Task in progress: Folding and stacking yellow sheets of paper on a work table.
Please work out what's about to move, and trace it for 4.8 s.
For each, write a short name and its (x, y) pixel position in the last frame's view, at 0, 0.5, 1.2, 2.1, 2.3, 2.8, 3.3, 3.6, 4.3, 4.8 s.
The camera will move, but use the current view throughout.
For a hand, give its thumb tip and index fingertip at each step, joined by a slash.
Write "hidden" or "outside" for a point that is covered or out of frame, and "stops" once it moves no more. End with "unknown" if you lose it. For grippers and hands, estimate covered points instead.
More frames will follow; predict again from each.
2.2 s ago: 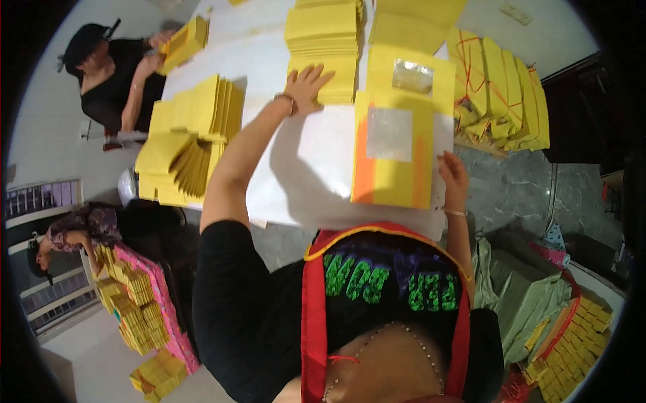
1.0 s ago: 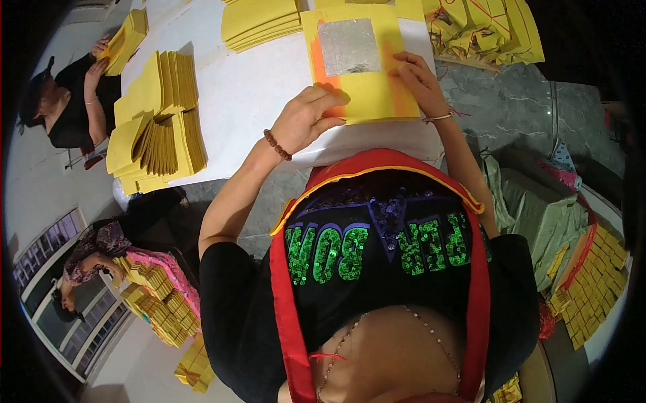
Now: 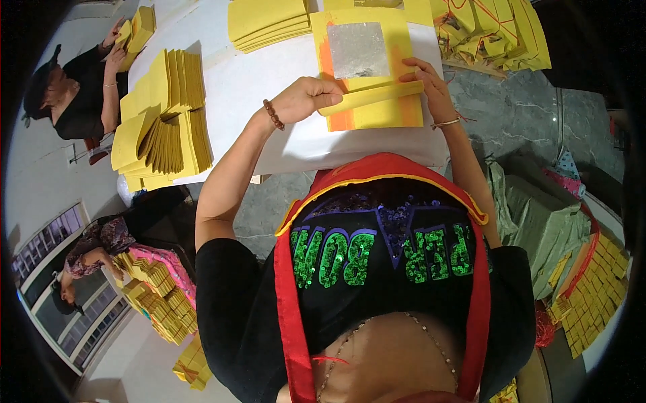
yellow paper sheets with silver foil: (365, 66) (366, 66) (368, 68) (374, 87) (370, 85) (364, 84) (372, 81) (372, 83) (363, 83) (367, 58)
left hand: (340, 101)/(338, 104) (340, 96)/(340, 102) (330, 101)/(339, 93) (339, 107)/(341, 104) (337, 105)/(339, 100) (335, 97)/(326, 91) (361, 91)/(358, 66) (380, 100)/(369, 65) (371, 116)/(370, 81) (342, 73)/(356, 61)
right hand: (419, 71)/(402, 79) (403, 99)/(402, 84) (408, 92)/(404, 81) (412, 94)/(414, 92) (406, 86)/(414, 86) (399, 80)/(407, 66) (399, 78)/(406, 71) (396, 83)/(405, 73) (375, 92)/(372, 60) (442, 55)/(439, 42)

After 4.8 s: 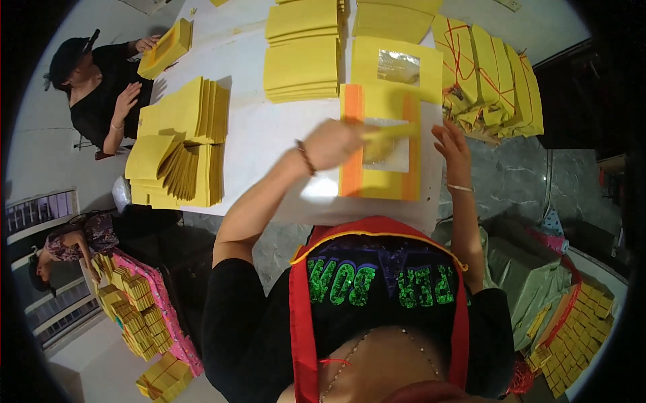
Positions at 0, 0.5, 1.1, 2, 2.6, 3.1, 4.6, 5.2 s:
yellow paper sheets with silver foil: (384, 134) (311, 68) (314, 67) (302, 66) stops
yellow paper sheets with silver foil and orange stripes: (381, 154) (381, 154) (381, 154) (381, 154) (381, 146) (382, 140) (382, 135) (392, 170)
left hand: (360, 144)/(373, 134) (298, 81)/(309, 67) (303, 94)/(312, 65) (351, 195)/(363, 170) (349, 182)/(348, 176) (348, 172)/(345, 169) (338, 160)/(353, 140) (346, 180)/(351, 172)
right hand: (445, 134)/(445, 120) (438, 141)/(436, 130) (432, 148)/(429, 139) (404, 168)/(406, 154) (417, 159)/(407, 155) (428, 154)/(408, 154) (411, 169)/(412, 155) (406, 190)/(405, 173)

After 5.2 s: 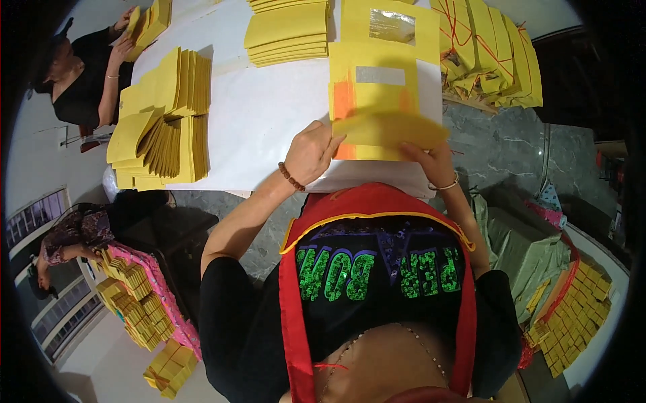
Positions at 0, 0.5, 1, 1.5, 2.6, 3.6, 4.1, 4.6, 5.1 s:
yellow paper sheets with silver foil and orange stripes: (389, 130) (374, 114) (372, 114) (382, 116) (388, 105) (297, 31) (296, 27) (283, 27) (283, 27)
yellow paper sheets with silver foil: (374, 81) (374, 81) (374, 81) (374, 81) (374, 81) (374, 81) (374, 81) (374, 81) (381, 113)
left hand: (338, 142)/(343, 134) (337, 125)/(330, 104) (335, 125)/(329, 107) (381, 134)/(381, 104) (368, 120)/(388, 100) (284, 55)/(293, 28) (287, 56)/(294, 22) (313, 84)/(318, 60) (343, 143)/(344, 136)
right hand: (404, 153)/(402, 134) (402, 123)/(404, 109) (400, 119)/(401, 107) (401, 122)/(409, 105) (454, 99)/(456, 80) (420, 116)/(419, 104) (404, 122)/(409, 103) (398, 124)/(402, 109) (424, 104)/(406, 100)

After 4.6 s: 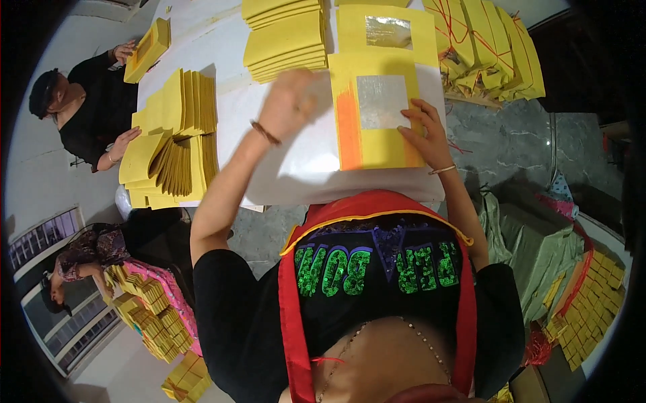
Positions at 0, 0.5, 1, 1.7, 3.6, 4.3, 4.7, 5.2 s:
left hand: (315, 98)/(318, 74) (349, 155)/(349, 147) (347, 139)/(348, 141) (344, 136)/(347, 142) (343, 128)/(345, 127) (378, 123)/(374, 97) (390, 138)/(387, 104) (379, 140)/(391, 111)
right hand: (403, 131)/(405, 115) (427, 108)/(409, 105) (425, 111)/(413, 100) (428, 110)/(414, 97) (404, 124)/(409, 104) (402, 121)/(407, 103) (392, 124)/(398, 94) (406, 113)/(402, 89)

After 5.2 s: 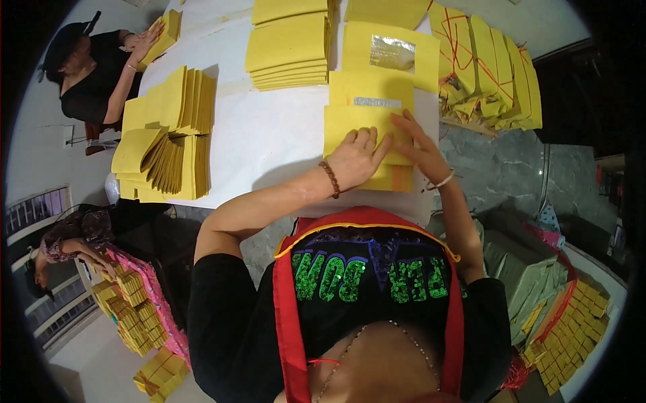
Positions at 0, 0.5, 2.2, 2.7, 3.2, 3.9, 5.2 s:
yellow paper sheets with silver foil: (365, 127) (290, 34) (286, 49) stops
yellow paper sheets with silver foil: (371, 93) (371, 93) (371, 93) (373, 131) (374, 125) (373, 126) (371, 139)
left hand: (371, 161)/(386, 134) (275, 55)/(291, 30) (340, 186)/(348, 165) (339, 171)/(339, 168) (337, 162)/(337, 161) (336, 154)/(338, 156) (333, 140)/(328, 151)
right hand: (400, 137)/(400, 114) (436, 142)/(434, 133) (401, 153)/(402, 145) (401, 153)/(402, 148) (414, 145)/(403, 147) (408, 159)/(404, 147) (402, 146)/(405, 135)

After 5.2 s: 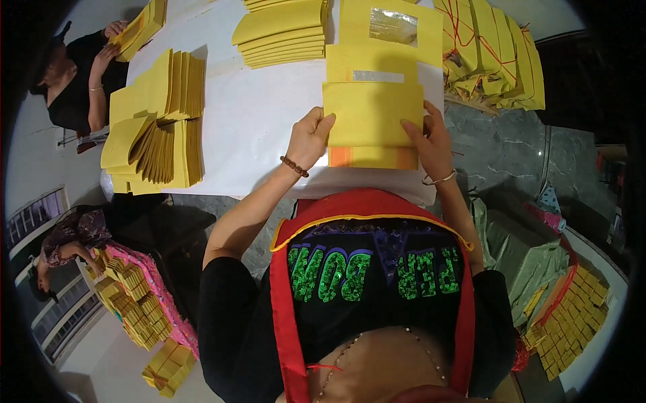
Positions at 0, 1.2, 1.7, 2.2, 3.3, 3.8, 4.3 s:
yellow paper sheets with silver foil: (372, 114) (383, 112) (372, 116) (372, 107) (297, 27) (301, 24) (289, 27)
stack of folded yellow paper: (283, 48) (283, 48) (283, 48) (283, 48) (283, 48) (297, 44) (287, 49)
left hand: (332, 116)/(327, 128) (384, 114)/(383, 81) (376, 121)/(378, 94) (371, 138)/(381, 109) (270, 41)/(292, 24) (279, 42)/(293, 21) (261, 28)/(264, 45)
right hand: (407, 121)/(409, 110) (404, 113)/(408, 109) (370, 131)/(381, 97) (404, 112)/(403, 84) (431, 114)/(429, 104) (312, 10)/outside (304, 27)/(320, 6)

